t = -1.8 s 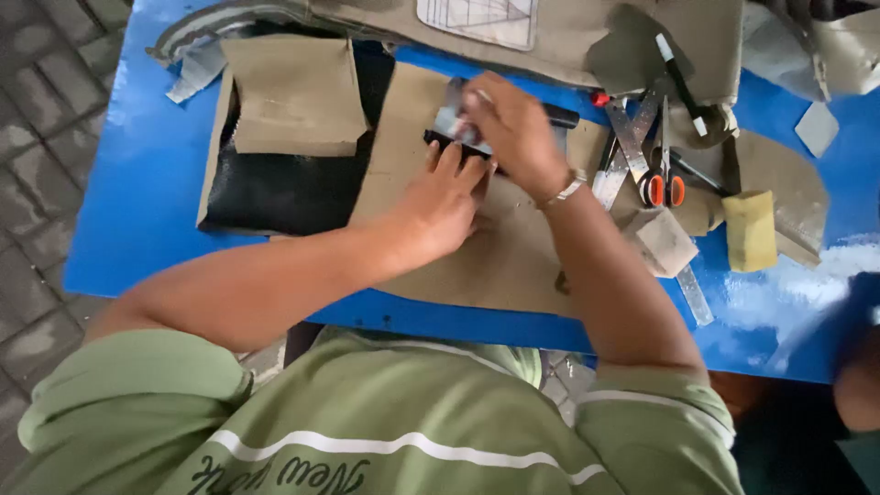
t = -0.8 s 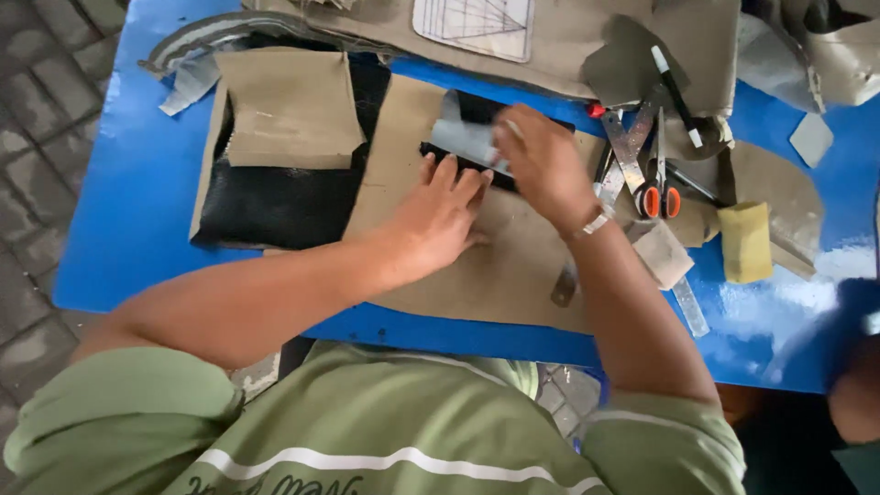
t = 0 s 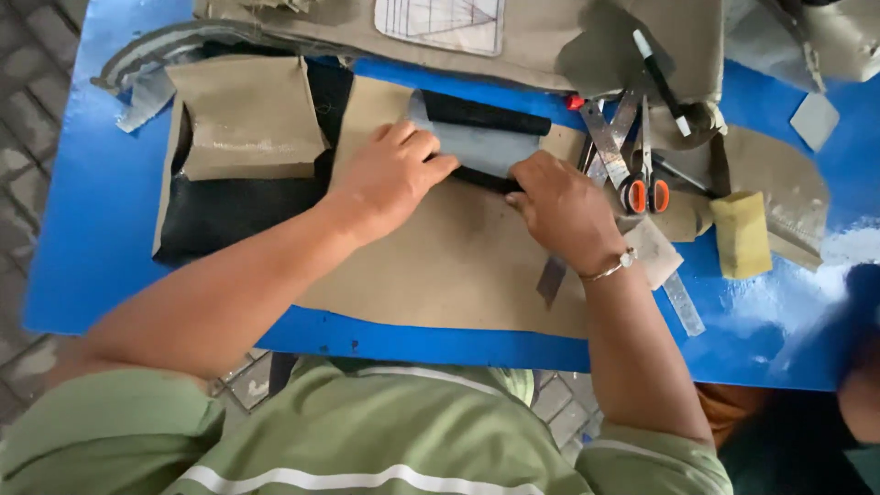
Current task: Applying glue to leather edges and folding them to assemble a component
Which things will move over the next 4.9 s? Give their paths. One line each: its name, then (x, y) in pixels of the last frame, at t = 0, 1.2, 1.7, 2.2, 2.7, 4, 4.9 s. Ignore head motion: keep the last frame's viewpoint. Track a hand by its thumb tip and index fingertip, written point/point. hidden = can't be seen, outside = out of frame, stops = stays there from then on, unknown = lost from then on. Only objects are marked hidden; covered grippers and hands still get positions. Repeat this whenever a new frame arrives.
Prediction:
black leather piece with gray backing: (478, 142) (462, 158) (463, 166) (461, 151) (460, 154) (458, 158) (442, 155)
small white glue applicator: hidden hidden hidden hidden hidden (554, 160) (401, 140)
left hand: (432, 175)/(445, 170) (409, 183)/(415, 189) (401, 185)/(405, 189) (398, 180)/(416, 171) (415, 188)/(415, 195) (457, 238)/(465, 182) (457, 261)/(454, 193)
right hand: (511, 201)/(520, 182) (500, 199)/(503, 187) (501, 213)/(499, 189) (506, 193)/(497, 183) (505, 202)/(504, 192) (554, 150)/(533, 148) (391, 133)/(394, 129)

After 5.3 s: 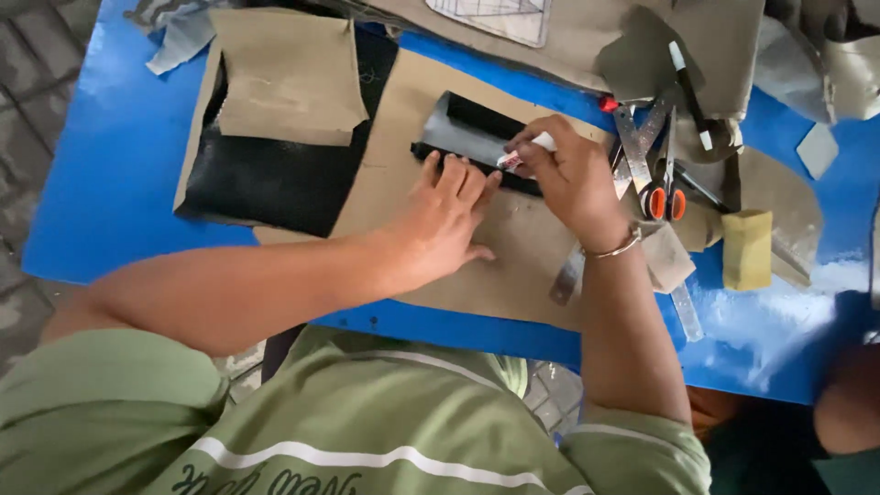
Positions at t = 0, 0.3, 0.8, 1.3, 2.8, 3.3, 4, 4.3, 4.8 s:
small white glue applicator: (525, 151) (574, 155) (507, 145) (499, 140) (523, 146) hidden hidden hidden hidden
left hand: (487, 256)/(492, 174) (487, 256)/(493, 174) (488, 256)/(493, 176) (489, 258)/(488, 182) (486, 254)/(494, 176) (468, 172)/(490, 165) (463, 174)/(465, 164) (460, 169)/(456, 167) (457, 172)/(458, 162)
right hand: (518, 148)/(515, 141) (560, 155)/(566, 147) (496, 145)/(492, 134) (498, 139)/(489, 127) (522, 145)/(517, 134) (523, 186)/(532, 159) (507, 200)/(523, 128) (506, 192)/(516, 179) (505, 196)/(516, 182)

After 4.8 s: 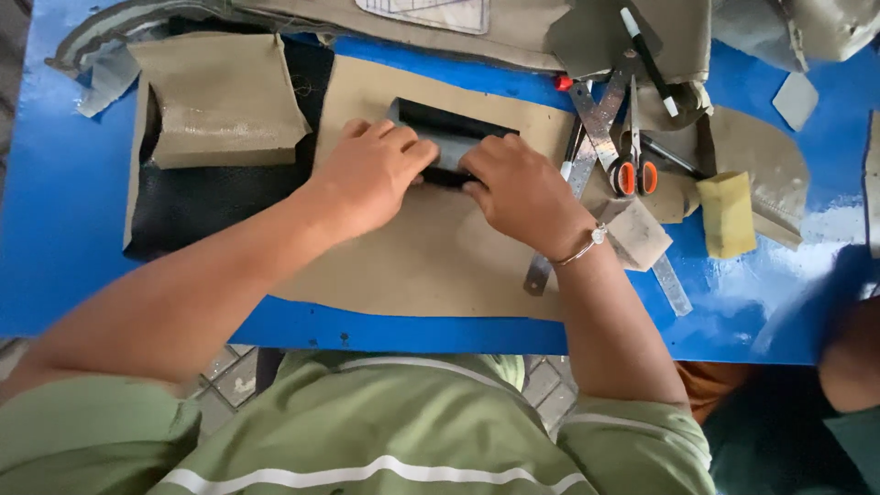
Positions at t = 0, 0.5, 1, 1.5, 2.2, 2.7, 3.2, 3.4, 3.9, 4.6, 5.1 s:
black leather piece with gray backing: (452, 142) (445, 145) (442, 150) (436, 148) (447, 155) (445, 152) (446, 150) (451, 150) (457, 135) (456, 163) (449, 156)
small white glue applicator: hidden hidden (482, 144) (455, 140) (506, 151) (490, 153) (507, 142) (531, 141) hidden hidden hidden
left hand: (417, 175)/(418, 164) (440, 219)/(443, 181) (456, 246)/(449, 182) (452, 253)/(446, 182) (450, 251)/(447, 183) (449, 252)/(446, 182) (448, 244)/(448, 177) (440, 198)/(438, 176) (398, 172)/(442, 158) (427, 184)/(428, 179) (449, 200)/(450, 190)
right hand: (467, 194)/(476, 178) (471, 181)/(481, 161) (467, 148)/(464, 137) (452, 136)/(441, 129) (494, 148)/(489, 140) (480, 153)/(473, 141) (499, 143)/(497, 135) (522, 151)/(518, 132) (488, 190)/(484, 172) (478, 208)/(489, 184) (489, 188)/(496, 179)

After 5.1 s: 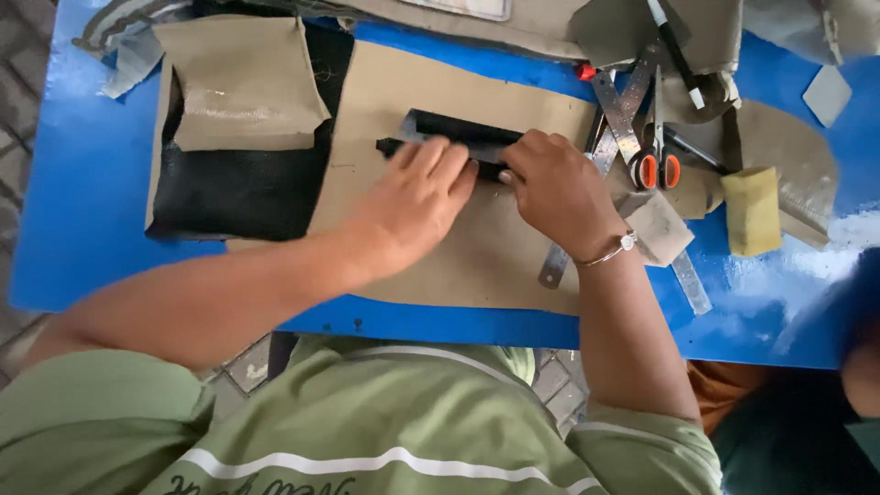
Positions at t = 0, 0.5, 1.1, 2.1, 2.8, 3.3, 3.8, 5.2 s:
small white glue applicator: hidden (550, 130) (483, 130) (513, 130) hidden hidden hidden hidden
left hand: (464, 188)/(465, 179) (475, 246)/(478, 175) (478, 254)/(477, 180) (471, 255)/(474, 180) (461, 222)/(469, 162) (430, 184)/(465, 170) (433, 175)/(460, 167) (430, 126)/(453, 121)
right hand: (505, 178)/(512, 169) (532, 122)/(513, 109) (464, 123)/(459, 119) (498, 133)/(500, 129) (506, 143)/(502, 132) (494, 193)/(503, 171) (502, 184)/(510, 168) (498, 195)/(510, 188)

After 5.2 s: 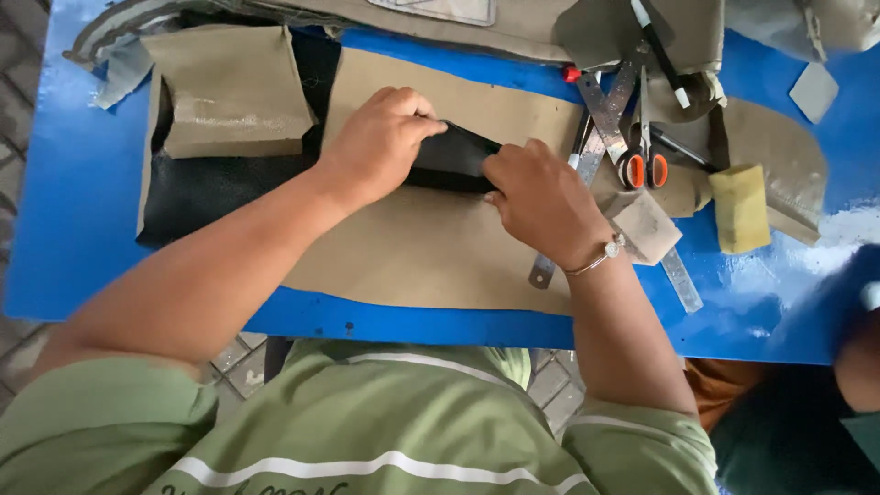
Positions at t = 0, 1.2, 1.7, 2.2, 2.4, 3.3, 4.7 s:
black leather piece with gray backing: (448, 157) (445, 169) (444, 173) (433, 172) (428, 173) stops
small white glue applicator: hidden hidden hidden (476, 165) (438, 168) stops
left hand: (421, 129)/(443, 125) (454, 230)/(460, 191) (453, 218)/(459, 211) (457, 244)/(460, 219) (455, 245)/(455, 221) (468, 250)/(445, 237) (458, 255)/(453, 225)
right hand: (489, 197)/(501, 189) (504, 195)/(500, 154) (487, 165)/(491, 155) (461, 162)/(450, 156) (431, 168)/(416, 160) (425, 166)/(415, 157) (437, 162)/(417, 157)

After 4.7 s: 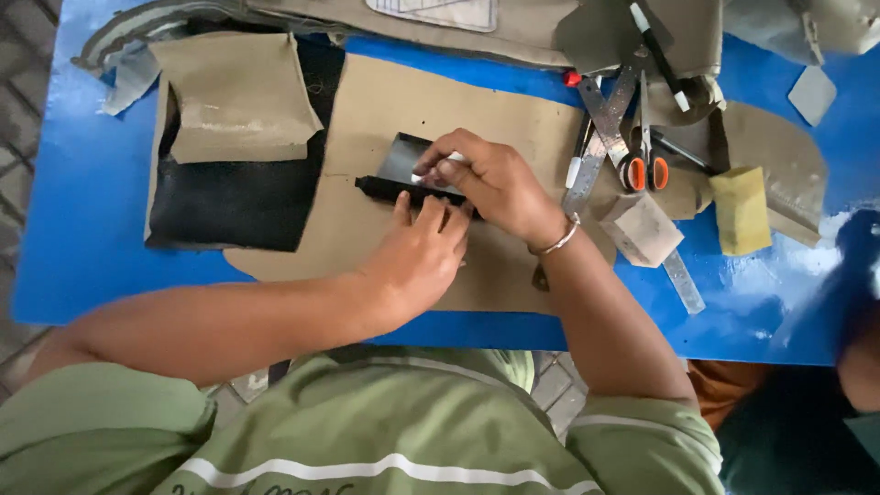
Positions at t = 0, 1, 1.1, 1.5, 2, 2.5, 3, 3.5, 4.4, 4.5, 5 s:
black leather piece with gray backing: (429, 176) (449, 174) (448, 172) (451, 165) (453, 177) (452, 179) (444, 174) (445, 175) (447, 180) (446, 178) (441, 175)
small white glue applicator: (439, 168) hidden hidden hidden (500, 169) (512, 154) (450, 151) (444, 152) (504, 167) (491, 161) (448, 154)
left hand: (461, 257)/(456, 227) (458, 208)/(449, 204) (446, 198)/(445, 201) (440, 184)/(453, 173) (434, 186)/(438, 191) (444, 211)/(446, 213) (450, 220)/(459, 200) (446, 223)/(459, 204) (443, 225)/(458, 204) (443, 222)/(462, 199) (442, 222)/(451, 211)
right hand: (441, 165)/(421, 159) (504, 172)/(496, 158) (503, 185)/(495, 173) (483, 205)/(491, 181) (507, 179)/(486, 143) (492, 152)/(486, 133) (441, 150)/(434, 138) (437, 154)/(429, 142) (498, 162)/(494, 156) (482, 162)/(480, 148) (447, 153)/(434, 140)

